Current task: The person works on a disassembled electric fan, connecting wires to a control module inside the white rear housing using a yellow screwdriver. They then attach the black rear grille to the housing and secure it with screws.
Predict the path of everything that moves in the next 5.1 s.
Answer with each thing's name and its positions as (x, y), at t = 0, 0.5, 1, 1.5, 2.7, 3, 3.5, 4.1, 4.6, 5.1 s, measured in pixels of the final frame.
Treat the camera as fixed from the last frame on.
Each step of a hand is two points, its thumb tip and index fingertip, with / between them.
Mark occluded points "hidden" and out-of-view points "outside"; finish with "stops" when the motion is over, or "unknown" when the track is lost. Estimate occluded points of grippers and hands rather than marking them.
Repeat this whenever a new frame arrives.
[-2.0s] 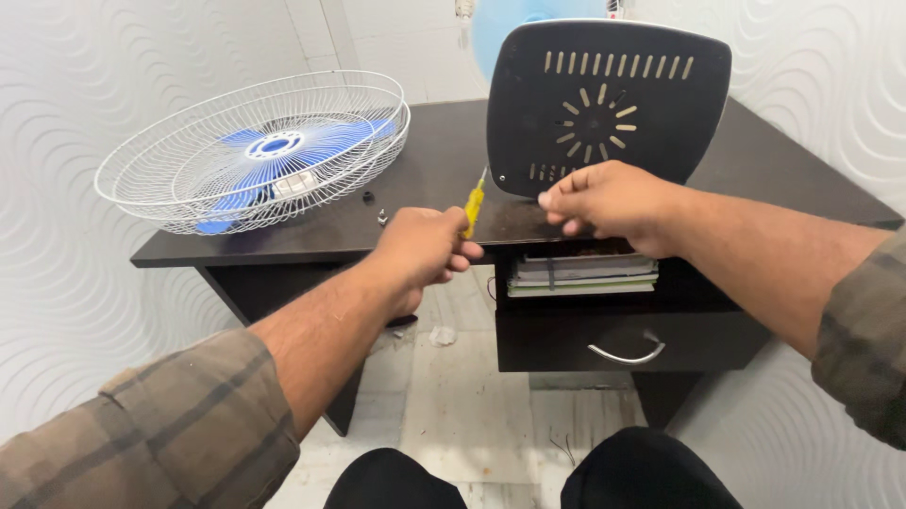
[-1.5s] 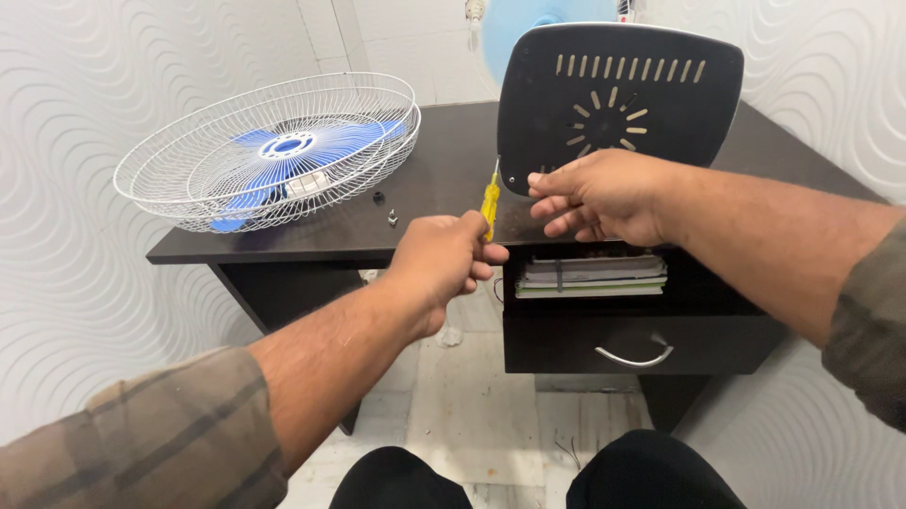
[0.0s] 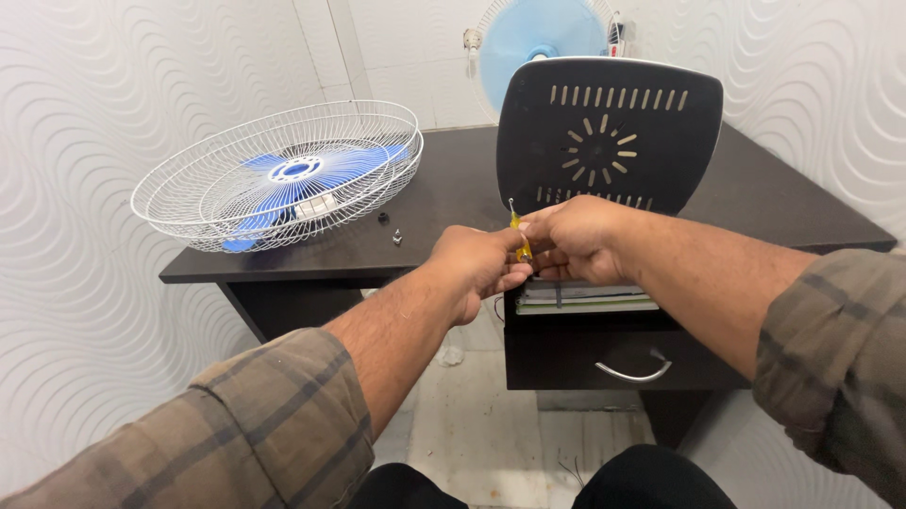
yellow screwdriver: (520, 236) (520, 237) (512, 238) (513, 231) (515, 219) (516, 231) (511, 226) (515, 236) (513, 228) (511, 219)
left hand: (524, 232)/(526, 252) (521, 234)/(522, 250) (514, 235)/(514, 252) (525, 238)/(510, 250) (524, 251)/(507, 228) (519, 226)/(515, 246) (513, 228)/(512, 237) (530, 216)/(501, 228) (509, 229)/(510, 237) (531, 234)/(501, 232)

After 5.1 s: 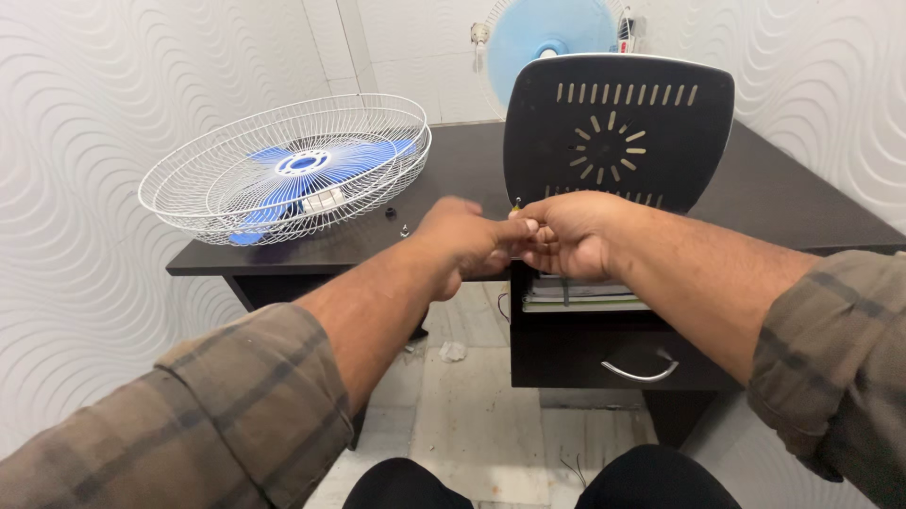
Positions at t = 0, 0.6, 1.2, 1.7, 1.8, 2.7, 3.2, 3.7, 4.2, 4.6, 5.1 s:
left hand: (536, 228)/(505, 226) (514, 223)/(521, 232) (529, 198)/(507, 218) (522, 210)/(524, 219) (523, 215)/(495, 204) (522, 209)/(526, 234) (529, 230)/(532, 235) (532, 237)/(483, 190) (534, 231)/(544, 240) (525, 230)/(533, 236) (514, 231)/(514, 209)
right hand: (516, 211)/(514, 225) (522, 209)/(513, 227) (532, 205)/(522, 220) (533, 208)/(521, 220) (530, 206)/(522, 218) (528, 205)/(522, 218) (529, 216)/(522, 230) (518, 209)/(524, 226) (531, 224)/(523, 231) (522, 213)/(514, 229) (512, 208)/(510, 226)

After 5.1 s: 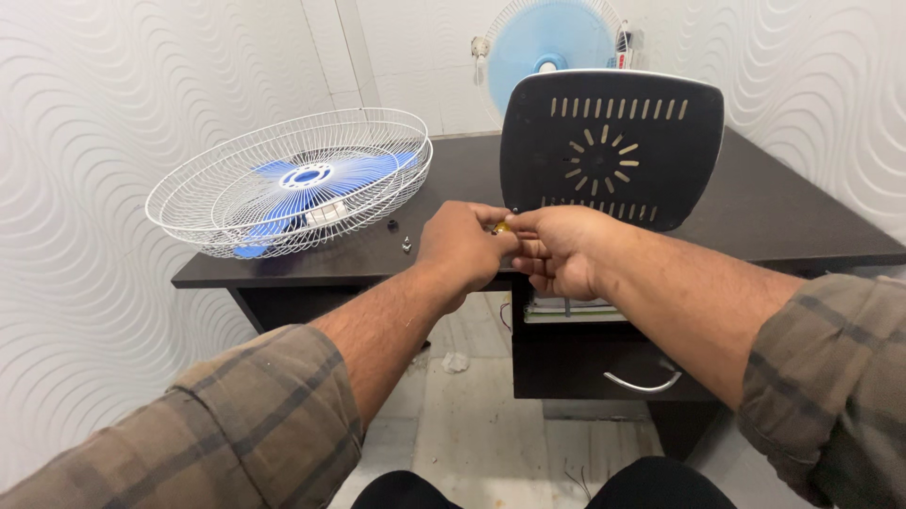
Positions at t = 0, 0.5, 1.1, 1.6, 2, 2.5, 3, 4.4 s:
left hand: (512, 242)/(512, 220) (522, 249)/(508, 219) (513, 244)/(509, 227) (521, 237)/(500, 232) (511, 238)/(506, 234) (501, 239)/(504, 220) (504, 240)/(479, 219) (502, 245)/(507, 224)

